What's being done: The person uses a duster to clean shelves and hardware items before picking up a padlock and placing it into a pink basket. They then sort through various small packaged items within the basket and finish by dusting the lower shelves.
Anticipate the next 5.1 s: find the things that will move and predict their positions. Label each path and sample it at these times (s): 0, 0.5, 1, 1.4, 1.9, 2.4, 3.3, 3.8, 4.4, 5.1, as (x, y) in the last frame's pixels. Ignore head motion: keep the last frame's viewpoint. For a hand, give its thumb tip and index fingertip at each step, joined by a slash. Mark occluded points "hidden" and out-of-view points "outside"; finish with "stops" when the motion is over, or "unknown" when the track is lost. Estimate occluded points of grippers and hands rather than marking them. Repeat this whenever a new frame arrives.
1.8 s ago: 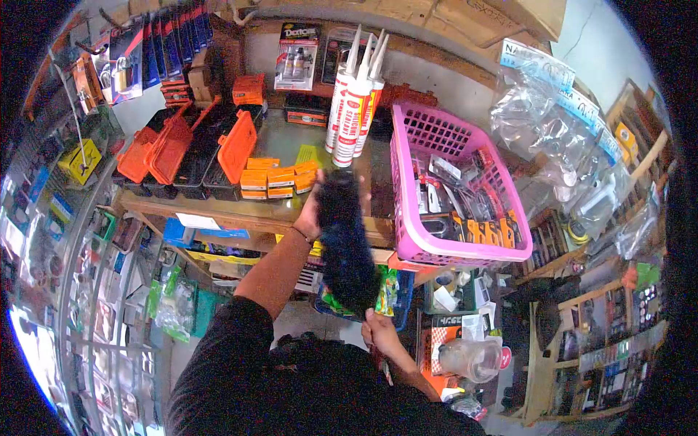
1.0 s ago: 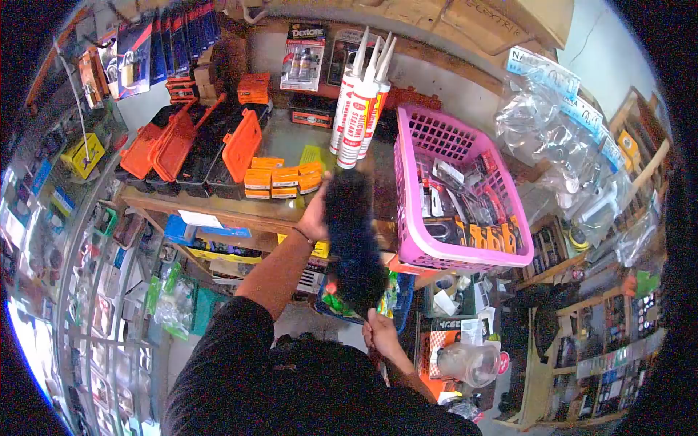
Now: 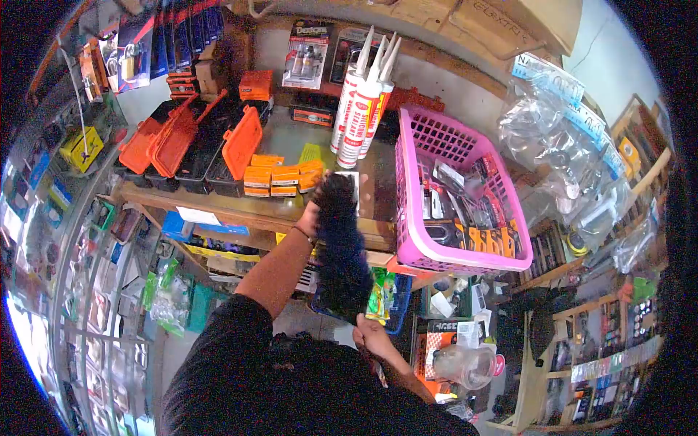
black and blue feather duster with pink handle: (341, 251) (348, 251) (354, 249) (356, 247) (353, 246) (346, 248) (352, 247) (353, 246) (343, 248) (354, 233)
padlock on blue blister card: (350, 185) (353, 184) hidden hidden hidden hidden hidden hidden hidden (301, 230)
left hand: (331, 172)/(364, 177) (329, 174)/(362, 181) (330, 175)/(360, 178) (324, 175)/(358, 175) (327, 172)/(359, 177) (329, 172)/(361, 177) (327, 172)/(358, 173) (328, 174)/(356, 172) (329, 176)/(358, 180) (281, 217)/(307, 213)
right hand: (360, 314)/(361, 334) (362, 314)/(360, 334) (366, 313)/(363, 334) (364, 313)/(363, 334) (364, 313)/(363, 334) (366, 312)/(363, 334) (363, 310)/(362, 333) (365, 308)/(364, 331) (362, 311)/(361, 334) (377, 303)/(374, 324)

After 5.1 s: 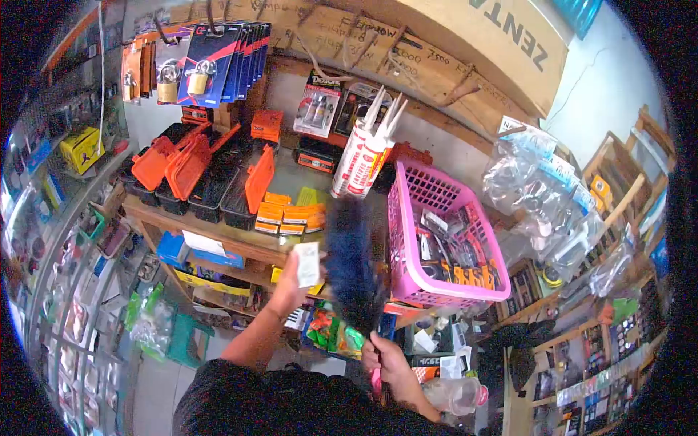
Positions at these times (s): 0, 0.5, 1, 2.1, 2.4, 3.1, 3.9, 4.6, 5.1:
black and blue feather duster with pink handle: (353, 270) (375, 241) (370, 239) (369, 242) (369, 242) (369, 242) (369, 242) hidden hidden
padlock on blue blister card: (308, 265) (256, 323) (248, 315) (130, 52) (148, 61) (165, 71) hidden hidden hidden
left hand: (292, 252)/(314, 250) (242, 318)/(252, 310) (243, 316)/(244, 306) (159, 42)/(132, 27) (165, 60)/(142, 47) (149, 101)/(131, 94) (388, 278)/(389, 275) (438, 238)/(432, 236) (436, 220)/(437, 213)
right hand: (377, 331)/(374, 350) (366, 276)/(373, 271) (364, 290)/(379, 275) (122, 125)/(124, 100) (142, 76)/(147, 53) (210, 324)/(198, 299) (363, 355)/(364, 349) (476, 274)/(483, 283) (469, 281)/(480, 288)

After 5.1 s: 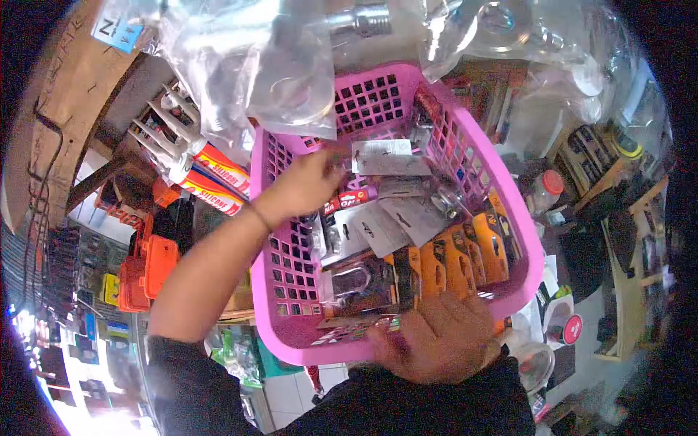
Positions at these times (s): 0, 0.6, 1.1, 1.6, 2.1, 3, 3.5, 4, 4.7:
small gray-backed blister pack: (390, 163) (402, 162) (387, 143) (394, 124) (398, 140) stops
padlock on red and black blister card: (347, 203) (347, 203) (347, 203) (347, 203) (347, 203) (347, 203) (328, 220) (320, 238) (293, 201)
left hand: (340, 179)/(343, 162) (385, 150)/(385, 154) (367, 117)/(372, 120) (378, 102)/(386, 102) (385, 128)/(382, 141) (377, 129)/(380, 115) (298, 220)/(318, 219) (284, 236)/(303, 225) (261, 197)/(268, 186)
right hand: (378, 333)/(419, 337) (377, 337)/(416, 339) (379, 334)/(412, 334) (383, 332)/(417, 337) (382, 333)/(416, 337) (387, 324)/(413, 329) (384, 323)/(408, 324) (375, 251)/(383, 229) (340, 164)/(344, 158)

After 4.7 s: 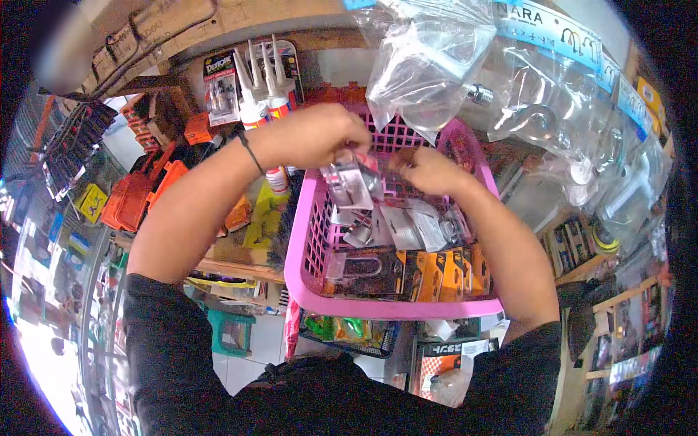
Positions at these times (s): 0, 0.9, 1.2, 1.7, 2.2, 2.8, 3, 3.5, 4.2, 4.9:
padlock on red and black blister card: (351, 180) (334, 175) (332, 180) (317, 178) (292, 180) (281, 175) (278, 176) (285, 202) (291, 197) (304, 206)
small lock on red and white blister card: (360, 227) (378, 202) (385, 195) (359, 214) (360, 202) (362, 187) (366, 183) (347, 192) (354, 217) (349, 226)
left hand: (344, 163)/(355, 157) (314, 156)/(326, 145) (313, 161)/(324, 147) (296, 149)/(309, 135) (268, 150)/(278, 135) (255, 147)/(265, 128) (250, 148)/(259, 132) (256, 176)/(263, 156) (269, 173)/(277, 151) (283, 176)/(286, 158)
right hand: (393, 169)/(392, 167) (379, 196)/(391, 190) (384, 192)/(384, 181) (374, 200)/(369, 187) (346, 220)/(341, 217) (368, 173)/(368, 156) (374, 169)/(373, 161) (356, 181)/(359, 182) (361, 196)/(372, 191) (345, 190)/(348, 191)

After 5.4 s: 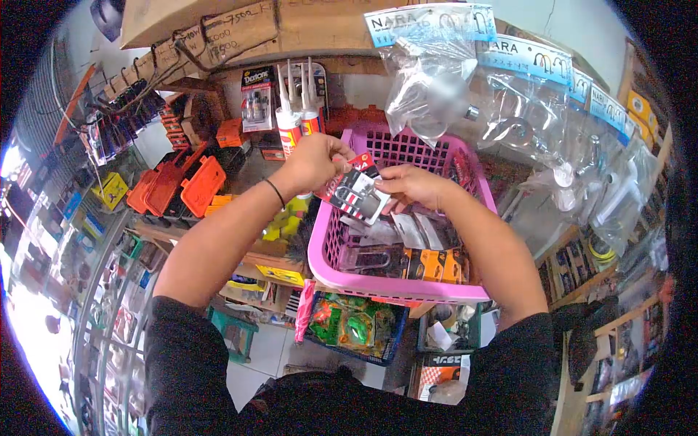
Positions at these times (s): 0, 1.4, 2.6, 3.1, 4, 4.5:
bunch of gray carded hardware packs: (420, 230) (420, 230) (427, 230) (441, 227) (441, 220) (441, 209)
left hand: (348, 171)/(351, 165) (238, 275)/(240, 275) (411, 221)/(397, 228) (459, 205)/(458, 208) (436, 230)/(445, 198) (452, 239)/(442, 197)
right hand: (376, 181)/(369, 190) (388, 200)/(389, 193) (461, 219)/(471, 200) (477, 207)/(479, 203) (464, 196)/(474, 190) (486, 197)/(492, 199)

